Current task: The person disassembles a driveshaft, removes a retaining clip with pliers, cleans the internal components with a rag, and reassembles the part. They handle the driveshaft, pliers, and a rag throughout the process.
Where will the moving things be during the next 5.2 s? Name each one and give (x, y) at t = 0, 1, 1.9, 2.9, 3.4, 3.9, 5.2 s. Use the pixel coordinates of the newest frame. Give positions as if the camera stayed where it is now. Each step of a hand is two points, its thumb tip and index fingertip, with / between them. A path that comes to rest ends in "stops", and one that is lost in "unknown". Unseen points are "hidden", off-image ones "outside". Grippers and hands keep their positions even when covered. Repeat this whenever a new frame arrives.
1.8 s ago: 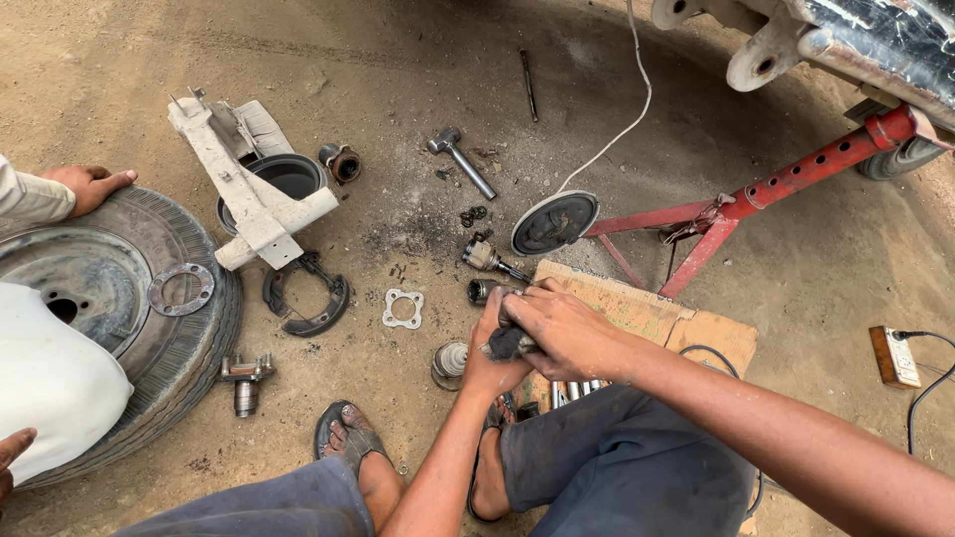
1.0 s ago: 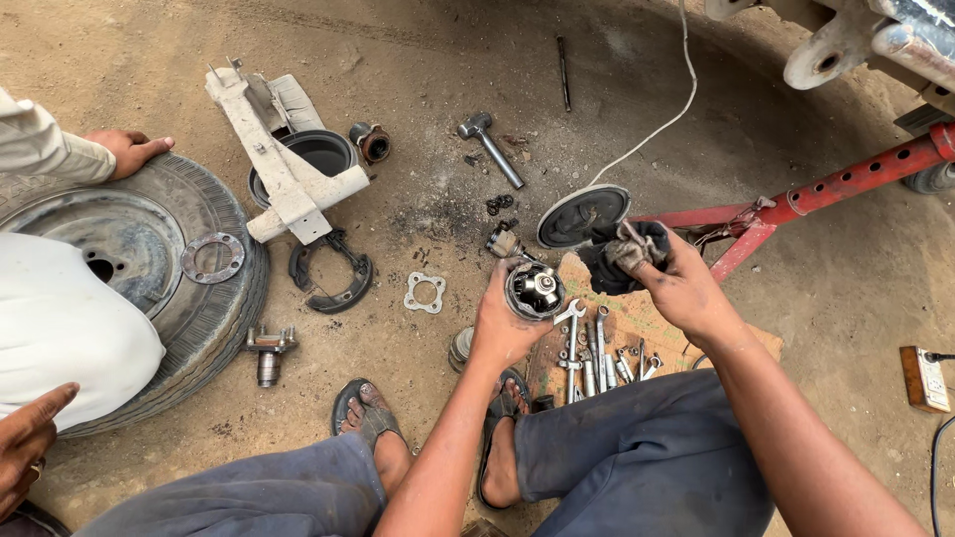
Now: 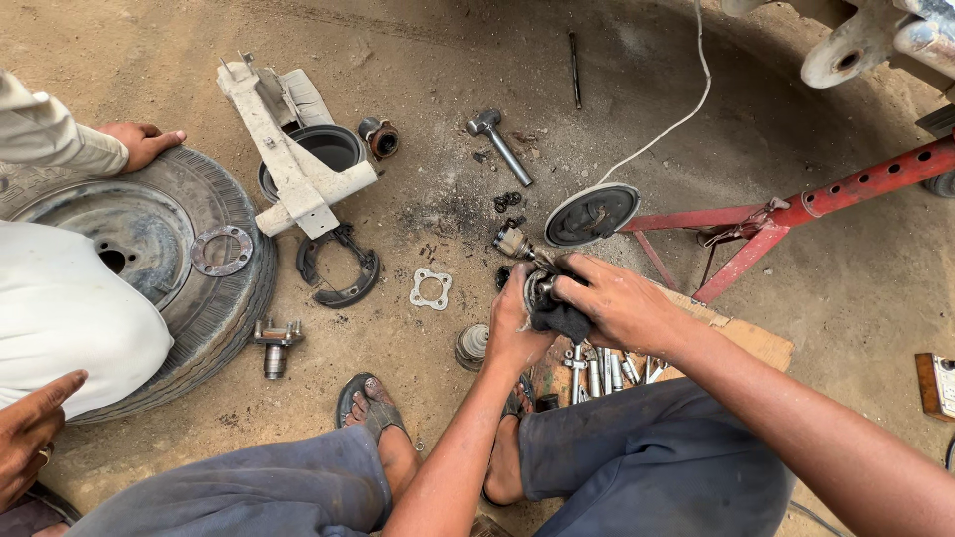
dark greasy rag: (564, 309) (545, 273) (589, 316) stops
right hand: (581, 325)/(565, 292) (555, 281)/(554, 252) (560, 309)/(566, 251) (554, 309)/(544, 261) stops

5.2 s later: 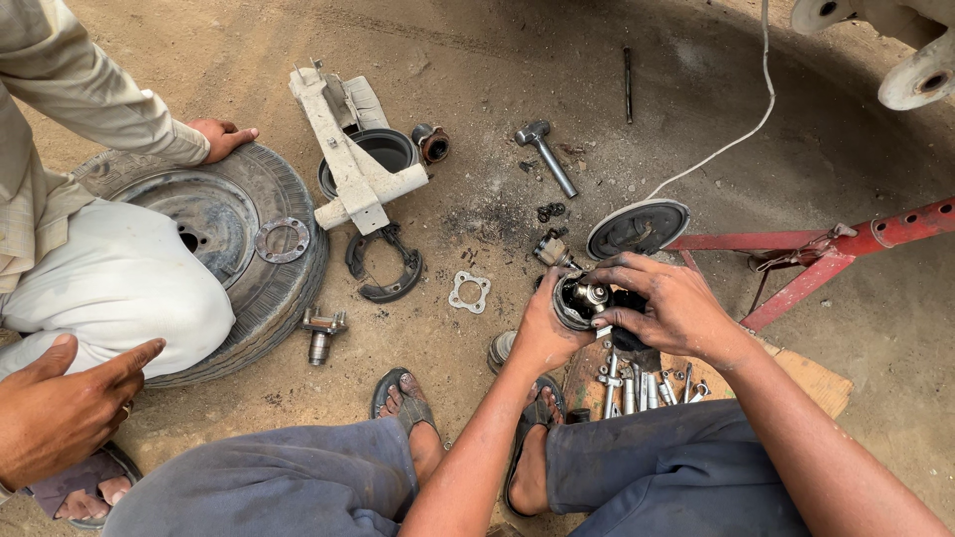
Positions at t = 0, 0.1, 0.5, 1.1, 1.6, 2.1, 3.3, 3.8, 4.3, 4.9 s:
driveshaft with ribbed rubber boots: (561, 310) (561, 311) (561, 308) (557, 310) (556, 308) (526, 290) (544, 320) stops
dark greasy rag: (633, 328) (633, 329) (634, 322) (646, 324) (642, 324) (628, 436) (625, 341) (609, 341) (604, 343) (601, 343)
left hand: (606, 331)/(580, 275) (605, 333)/(579, 276) (602, 331)/(575, 274) (592, 319)/(580, 283) (580, 319)/(566, 287) (466, 264)/(488, 291) (585, 343)/(561, 283) stops
right hand: (600, 324)/(591, 276) (600, 323)/(589, 275) (601, 319)/(590, 273) (609, 314)/(586, 269) (598, 311)/(588, 260) (633, 376)/(621, 366) (591, 330)/(596, 273) (577, 326)/(570, 286) (572, 318)/(574, 285) (576, 317)/(577, 281)

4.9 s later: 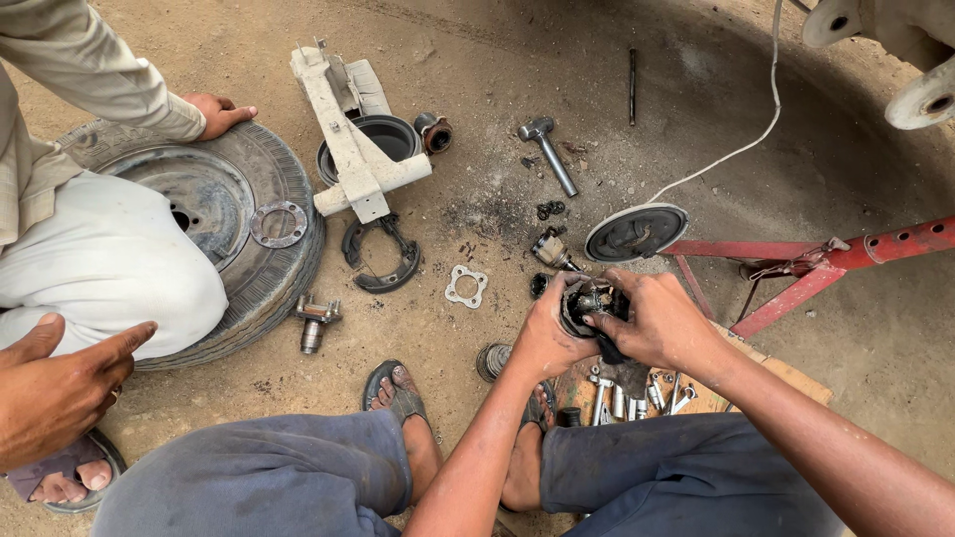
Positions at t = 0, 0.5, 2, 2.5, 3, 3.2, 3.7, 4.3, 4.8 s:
driveshaft with ribbed rubber boots: (569, 316) (570, 317) (562, 306) (564, 321) (527, 350) (534, 327) (560, 344) (543, 349) (497, 337)
dark greasy rag: (622, 348) (629, 346) (883, 417) outside (729, 499) (671, 530) (631, 531) (689, 517) outside
left hand: (606, 344)/(588, 282) (607, 348)/(589, 281) (609, 329)/(572, 275) (612, 335)/(570, 285) (558, 336)/(521, 287) (556, 316)/(520, 274) (567, 328)/(533, 290) (571, 341)/(546, 314) (497, 303)/(477, 300)
right hand: (598, 321)/(600, 284) (598, 321)/(598, 286) (930, 375)/(917, 384) outside (761, 511)/(749, 505) (681, 517)/(687, 529) (639, 520)/(644, 530) (677, 501)/(670, 499) (865, 518)/(849, 528)

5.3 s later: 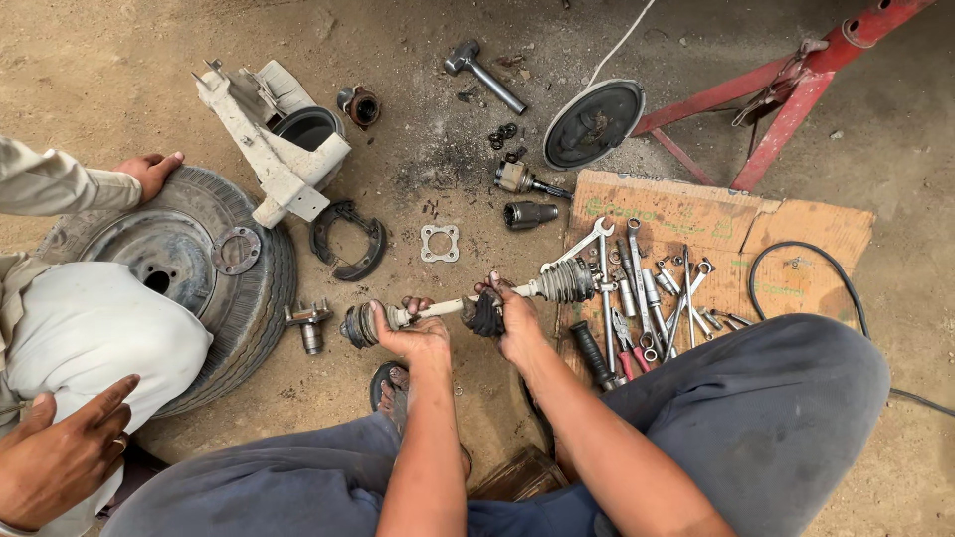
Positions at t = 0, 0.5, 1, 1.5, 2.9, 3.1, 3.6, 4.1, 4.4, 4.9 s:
driveshaft with ribbed rubber boots: (460, 304) (442, 294) (446, 292) (453, 296) (462, 307) (458, 307) (449, 315) stops
dark greasy rag: (483, 312) (473, 318) (480, 315) (482, 329) (478, 365) (483, 353) (499, 310) (428, 296) (539, 269) (447, 299)
left hand: (373, 299)/(391, 302) (388, 306)/(389, 305) (396, 316)/(393, 314) (437, 324)/(409, 317) (453, 323)/(459, 308) (449, 321)/(453, 305) (478, 332)/(474, 297) (413, 280)/(414, 273) (523, 270)/(519, 267) (459, 161)/(443, 151)
right hand: (497, 275)/(486, 282) (473, 294)/(474, 285) (483, 295)/(479, 296) (483, 304)/(485, 308) (472, 363)/(472, 350) (486, 320)/(482, 318) (509, 290)/(508, 291) (472, 293)/(456, 299) (533, 264)/(522, 258) (457, 326)/(446, 297)

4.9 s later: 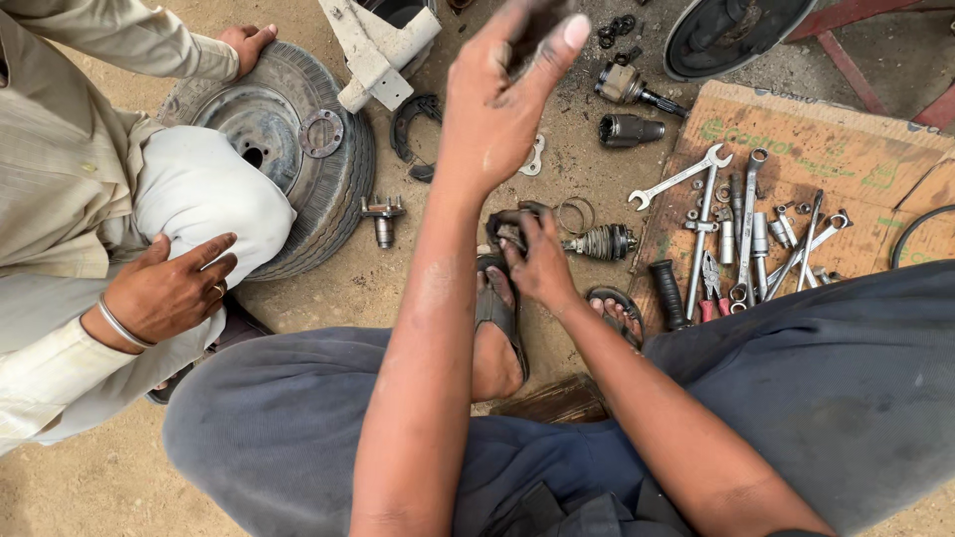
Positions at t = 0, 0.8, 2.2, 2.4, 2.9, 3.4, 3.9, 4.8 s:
dark greasy rag: (512, 231) (515, 315) hidden hidden (548, 190) (564, 214) (578, 226) (636, 232)
left hand: (556, 60)/(538, 46) (382, 76)/(391, 52) (392, 113)/(400, 92) (401, 110)/(408, 95) (526, 167)/(502, 160) (554, 212)/(557, 197) (545, 190)/(552, 192) (552, 202)/(581, 178)
right hand: (517, 262)/(511, 228) (520, 321)/(515, 289) (480, 295)/(481, 285) (477, 314)/(481, 306) (568, 194)/(545, 192) (601, 193)/(579, 173) (550, 230)/(531, 224) (643, 206)/(634, 192)

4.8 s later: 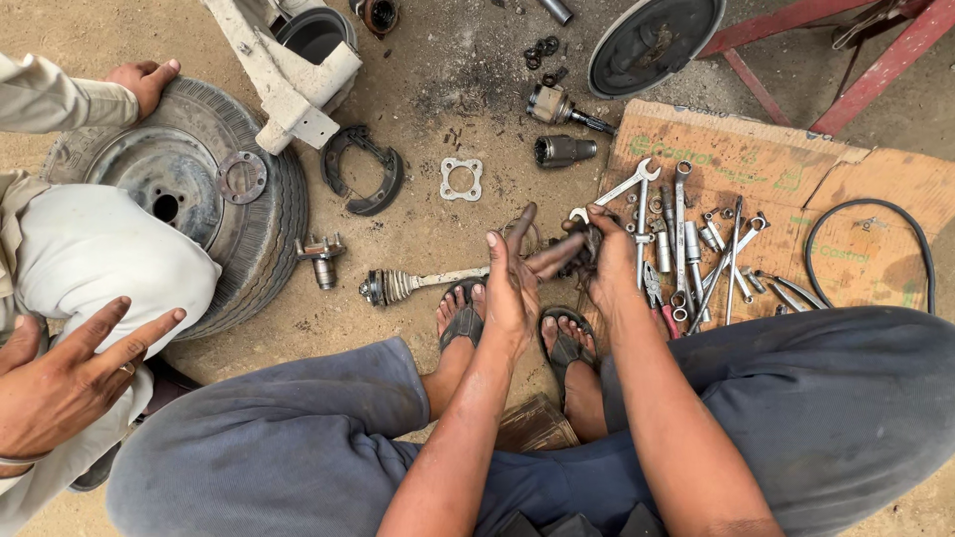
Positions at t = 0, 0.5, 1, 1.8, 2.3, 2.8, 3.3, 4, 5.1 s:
dark greasy rag: (583, 248) (556, 258) (511, 241) (509, 276) (460, 232) (445, 237) (457, 251) (504, 255) (514, 254)
left hand: (498, 232)/(525, 202) (505, 247)/(503, 216) (423, 259)/(458, 219) (525, 271)/(506, 238) (450, 216)/(461, 215) (430, 218)/(448, 227) (467, 235)/(473, 232) (465, 214)/(490, 236) (543, 245)/(549, 252)
right hand: (587, 222)/(577, 209) (564, 235)/(554, 222) (515, 222)/(518, 194) (556, 220)/(533, 270) (513, 245)/(479, 234) (521, 241)/(473, 217) (520, 255)/(496, 205) (488, 267)/(471, 260) (538, 234)/(520, 241)

